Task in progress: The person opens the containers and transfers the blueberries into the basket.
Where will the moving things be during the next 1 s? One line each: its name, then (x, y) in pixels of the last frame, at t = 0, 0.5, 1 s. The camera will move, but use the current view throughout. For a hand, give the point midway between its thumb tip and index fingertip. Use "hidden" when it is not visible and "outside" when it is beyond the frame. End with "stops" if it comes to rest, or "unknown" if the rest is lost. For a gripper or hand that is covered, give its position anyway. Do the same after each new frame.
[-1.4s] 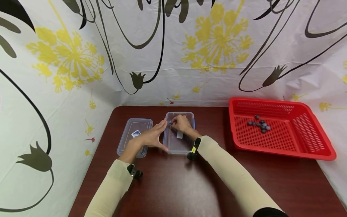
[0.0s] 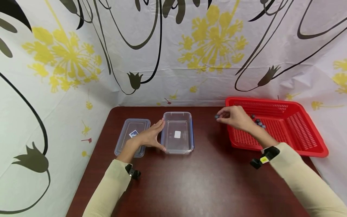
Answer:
dark blueberry: (216, 117) (244, 120) (256, 119)
right hand: (221, 119) (247, 122) (260, 121)

